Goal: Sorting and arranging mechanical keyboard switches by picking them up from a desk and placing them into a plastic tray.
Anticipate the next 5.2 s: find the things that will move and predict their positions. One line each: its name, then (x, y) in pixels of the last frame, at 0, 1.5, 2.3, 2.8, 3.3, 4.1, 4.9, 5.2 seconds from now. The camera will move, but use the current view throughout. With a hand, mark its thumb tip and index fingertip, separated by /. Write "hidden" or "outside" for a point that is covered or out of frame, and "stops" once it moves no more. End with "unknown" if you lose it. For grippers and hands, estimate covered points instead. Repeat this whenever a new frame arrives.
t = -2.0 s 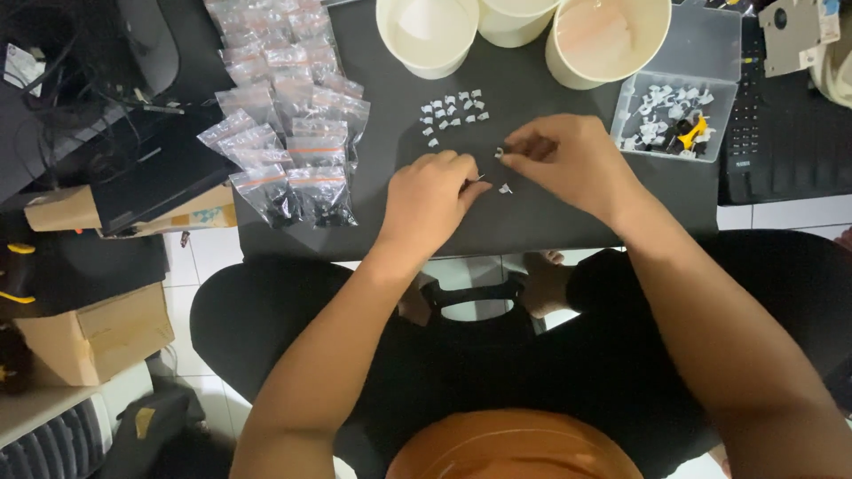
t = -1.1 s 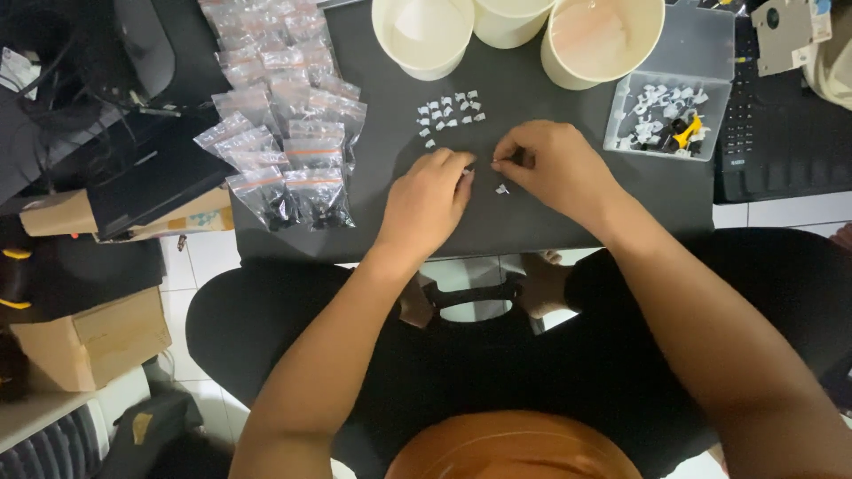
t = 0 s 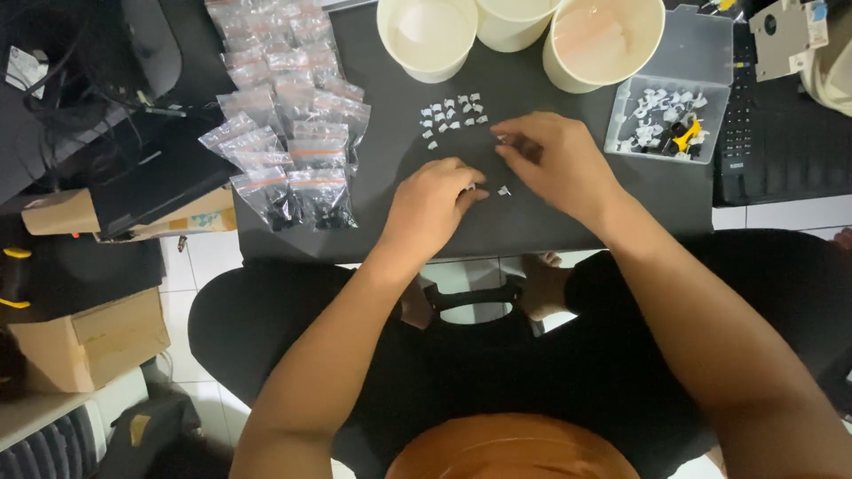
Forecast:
small white plastic switch piece: (502, 138) (448, 143) stops
small white plastic switch piece: (503, 192) (503, 192) (503, 192) (503, 192) (499, 182) (488, 163) (463, 140) (459, 138)
left hand: (481, 191)/(482, 178) (446, 189)/(445, 201) (442, 190)/(446, 199) (446, 188)/(446, 199) (457, 185)/(454, 189) stops
right hand: (507, 149)/(497, 133) (454, 142)/(457, 137) (456, 142)/(453, 138) (491, 161)/(490, 150) (502, 191)/(508, 181) (495, 168)/(495, 160) (471, 145)/(468, 138) (467, 142)/(468, 138)

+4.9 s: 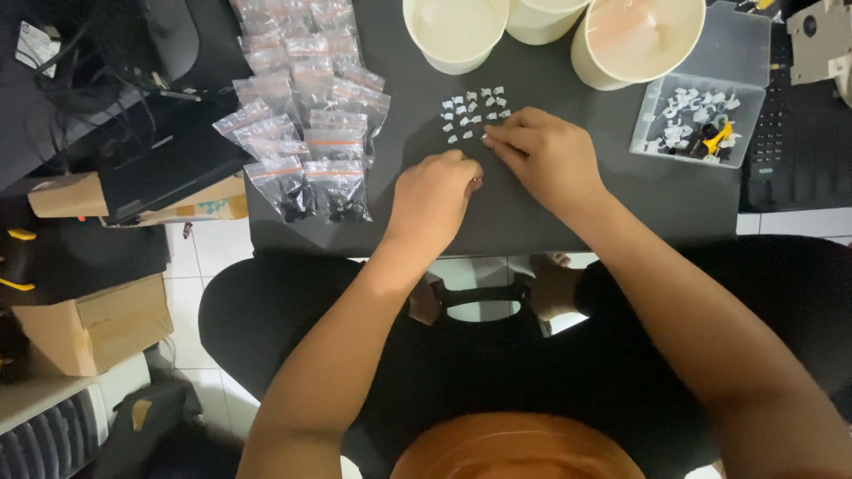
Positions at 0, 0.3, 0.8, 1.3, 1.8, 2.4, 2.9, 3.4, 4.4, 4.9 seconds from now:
small white plastic switch piece: hidden hidden hidden (480, 178) (480, 175) (495, 136) (495, 125) stops
left hand: (477, 179)/(475, 186) (477, 178)/(476, 187) (474, 179)/(475, 186) (473, 184)/(471, 180) (473, 176)/(472, 187) (479, 186)/(472, 174) (493, 194)/(474, 176) (487, 196)/(473, 178) (493, 205)/(484, 180) (499, 197)/(488, 176)
right hand: (495, 140)/(492, 133) (491, 137)/(492, 132) (489, 136)/(497, 131) (495, 185)/(487, 174) (492, 183)/(490, 176) (504, 137)/(501, 134) (503, 127)/(503, 121) (506, 129)/(503, 125) stops

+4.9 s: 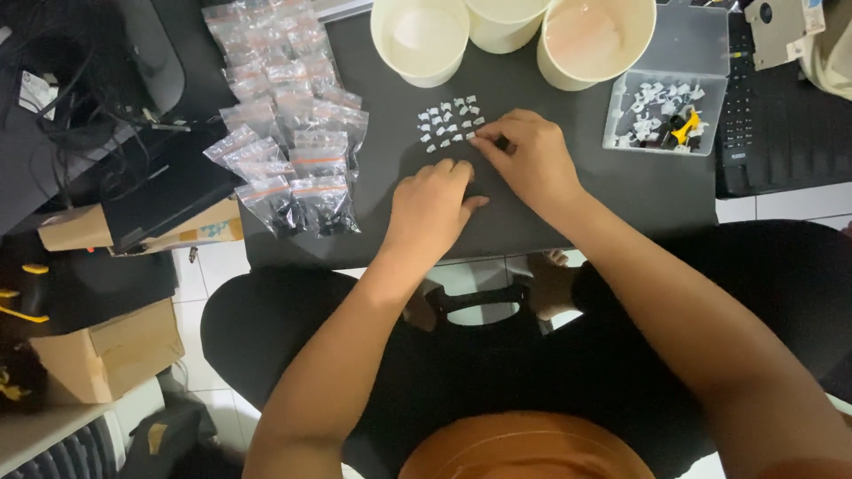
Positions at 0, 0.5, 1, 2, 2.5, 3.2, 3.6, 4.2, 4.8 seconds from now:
right hand: (480, 137)/(481, 133) (479, 139)/(482, 135) (482, 140)/(484, 137) (480, 139)/(483, 136) (481, 137)/(481, 135) (480, 139)/(480, 136) (481, 141)/(482, 137) (553, 146)/(566, 144) (630, 100)/(631, 117)

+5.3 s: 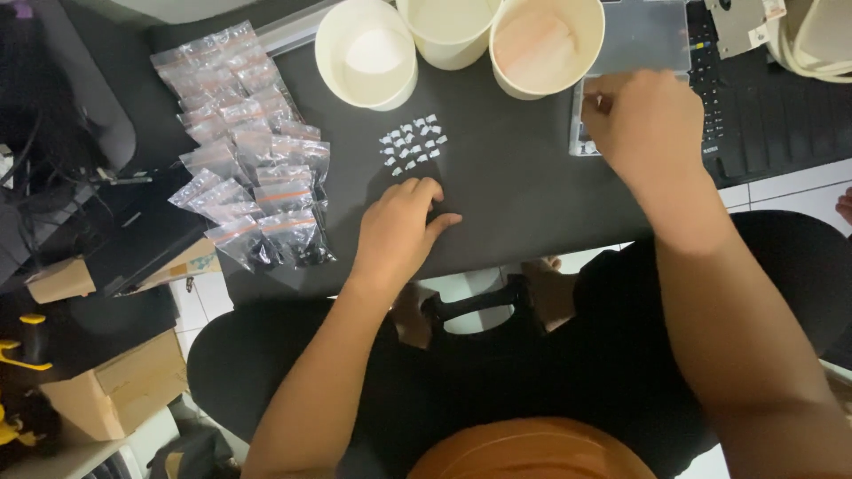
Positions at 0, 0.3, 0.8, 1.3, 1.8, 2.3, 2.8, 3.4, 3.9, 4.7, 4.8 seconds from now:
small white plastic switch piece: hidden hidden hidden hidden (493, 159) (467, 166) (453, 158) (446, 147) stops
left hand: (457, 217)/(436, 204) (469, 223)/(456, 210) (475, 234)/(463, 219) (474, 248)/(462, 229) (460, 239)/(453, 217) (458, 243)/(447, 215) (454, 239)/(445, 210) (440, 237)/(441, 205) (443, 235)/(442, 202) (502, 224)/(492, 206) (546, 209)/(534, 197)
right hand: (607, 102)/(594, 112) (601, 98)/(600, 111) (597, 102)/(604, 108) (601, 102)/(612, 103) (498, 176)/(492, 155) (475, 171)/(470, 164) (457, 163)/(454, 151) (452, 152)/(454, 146) (452, 154)/(455, 146) (543, 144)/(534, 139) (623, 114)/(625, 104)

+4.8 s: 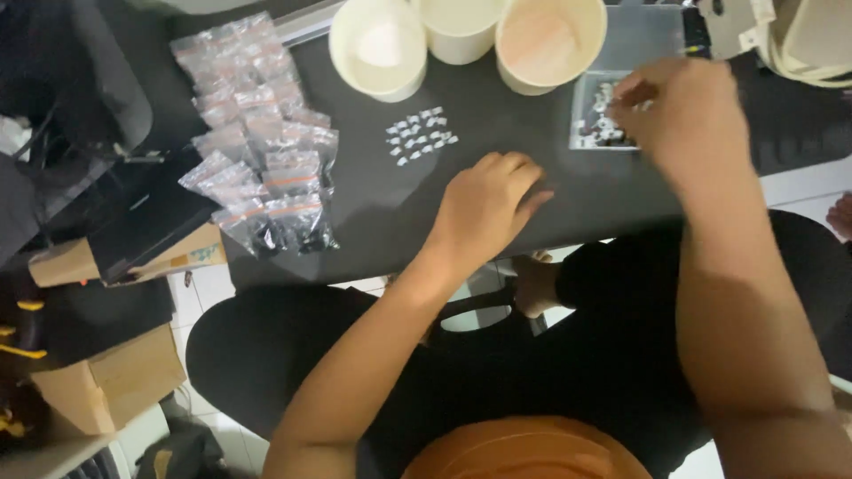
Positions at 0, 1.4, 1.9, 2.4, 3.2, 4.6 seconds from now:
small white plastic switch piece: hidden hidden (632, 95) (644, 96) (609, 106) (426, 201)
small white plastic switch piece: hidden hidden (635, 90) (645, 79) (619, 96) (454, 188)
left hand: (545, 195)/(534, 184) (578, 121)/(590, 125) (632, 93)/(613, 112) (638, 103)/(640, 97) (608, 109)/(606, 114) (424, 193)/(432, 192)
right hand: (618, 109)/(620, 100) (607, 112)/(639, 129) (625, 100)/(635, 94) (648, 81)/(654, 83) (627, 91)/(633, 94) (461, 181)/(466, 173)

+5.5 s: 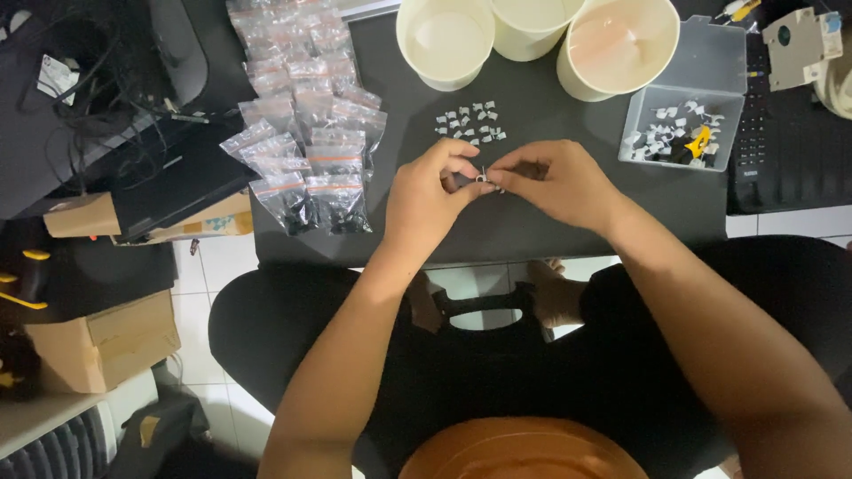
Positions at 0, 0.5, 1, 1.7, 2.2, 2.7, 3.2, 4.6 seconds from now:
small white plastic switch piece: (482, 178) (480, 182) (484, 169) (483, 172) (467, 172) (463, 159) (456, 159) (449, 169)
left hand: (481, 187)/(472, 155) (484, 191)/(476, 149) (491, 181)/(481, 153) (476, 173)/(483, 165) (457, 173)/(467, 168) (455, 166)/(457, 162) (449, 163)/(446, 163) (438, 167)/(435, 168)
right hand: (493, 179)/(493, 173) (488, 182)/(489, 173) (493, 171)/(490, 164) (489, 179)/(483, 169) (467, 183)/(471, 173) (469, 166)/(476, 157) (462, 167)/(471, 161) (463, 199)/(466, 193)

